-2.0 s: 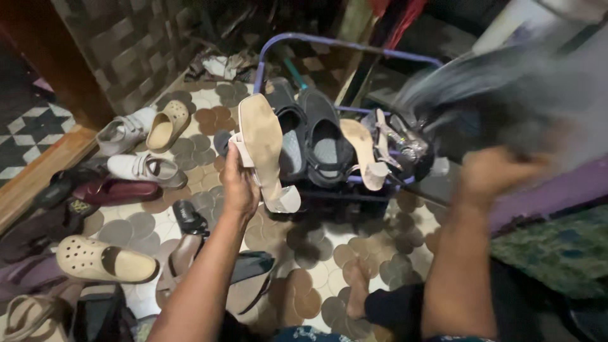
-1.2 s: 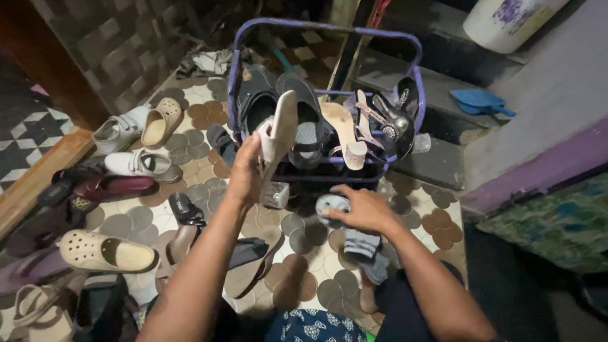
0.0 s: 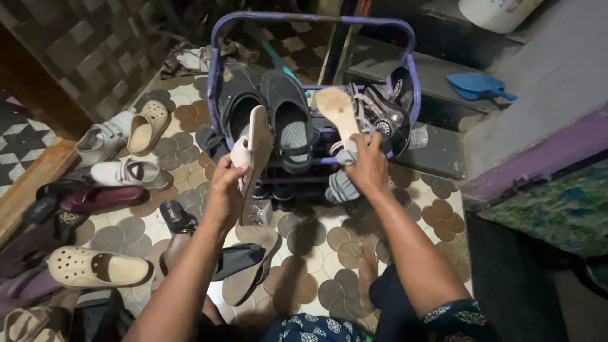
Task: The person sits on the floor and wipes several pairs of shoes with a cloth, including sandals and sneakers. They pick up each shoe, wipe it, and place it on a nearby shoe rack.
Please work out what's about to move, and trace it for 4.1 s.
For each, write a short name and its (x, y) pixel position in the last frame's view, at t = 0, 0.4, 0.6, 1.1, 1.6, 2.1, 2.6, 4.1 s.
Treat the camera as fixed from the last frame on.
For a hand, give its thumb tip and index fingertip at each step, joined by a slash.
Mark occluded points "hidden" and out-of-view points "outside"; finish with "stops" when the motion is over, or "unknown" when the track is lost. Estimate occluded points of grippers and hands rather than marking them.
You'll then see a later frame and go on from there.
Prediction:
grey cloth: (342, 183) (384, 180) (344, 195) (346, 199) (354, 182) (376, 209) (342, 195) (352, 193)
pale pink heeled sandal: (255, 161) (257, 165) (258, 165) (259, 165) (260, 164) (282, 167) (310, 170) (297, 172)
black strappy sandal with beige sole: (341, 119) (356, 116) (351, 115) (349, 117) (349, 116) (333, 131) (336, 120) (350, 109)
left hand: (242, 169)/(244, 154) (246, 168)/(249, 156) (244, 171)/(247, 156) (242, 164)/(249, 156) (239, 162)/(249, 160) (265, 166)/(272, 161) (299, 169)/(301, 160) (289, 171)/(292, 163)
right hand: (350, 163)/(352, 138) (350, 152)/(352, 131) (350, 159)/(345, 134) (352, 169)/(346, 140) (364, 159)/(363, 145) (355, 161)/(372, 177) (334, 157)/(351, 143) (342, 158)/(347, 140)

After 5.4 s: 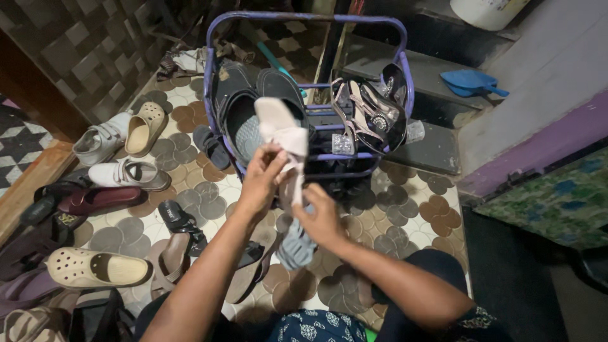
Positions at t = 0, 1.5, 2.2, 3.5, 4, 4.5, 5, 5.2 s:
grey cloth: (296, 247) (331, 184) (313, 202) (315, 209) (313, 209) (310, 216) (307, 226) (306, 229)
pale pink heeled sandal: (285, 147) (316, 104) stops
black strappy sandal with beige sole: (362, 118) (362, 118) (354, 121) (350, 109) (349, 115) (355, 111) (348, 116) (352, 111)
left hand: (286, 158)/(281, 153) (291, 207)/(285, 193) (312, 212)/(318, 189) (322, 197)/(320, 193) (324, 197)/(320, 195) (323, 201)/(319, 200) (325, 206)/(320, 205) (323, 209)/(318, 208)
right hand: (295, 203)/(298, 195) (323, 145)/(333, 138) (356, 161)/(363, 144) (343, 144)/(347, 137) (356, 143)/(354, 148) (372, 140)/(370, 139) (357, 149)/(363, 147) (357, 140)/(365, 139)

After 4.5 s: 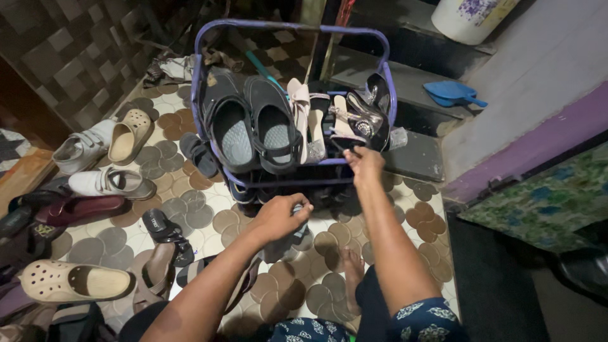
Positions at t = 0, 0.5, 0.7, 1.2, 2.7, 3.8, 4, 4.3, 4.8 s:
grey cloth: (297, 224) (294, 234) (293, 238) (293, 232) (282, 205) (285, 184) stops
black strappy sandal with beige sole: (341, 121) (334, 126) (337, 121) (339, 130) (345, 129) (291, 143) stops
metallic sandal with round ornament: (366, 116) (366, 116) (366, 116) (366, 116) (366, 116) (357, 121) (357, 119) (358, 117) (359, 100)
left hand: (310, 210)/(306, 208) (312, 215)/(307, 214) (310, 217)/(305, 216) (310, 216)/(305, 215) (302, 184)/(274, 151) (298, 184)/(289, 175) stops
right hand: (358, 150)/(357, 149) (344, 158)/(349, 156) (344, 149)/(352, 148) (354, 157)/(354, 154) (387, 145)/(383, 134) (363, 145)/(360, 122) (358, 145)/(359, 118) (358, 143)/(355, 112) (363, 126)/(364, 105)

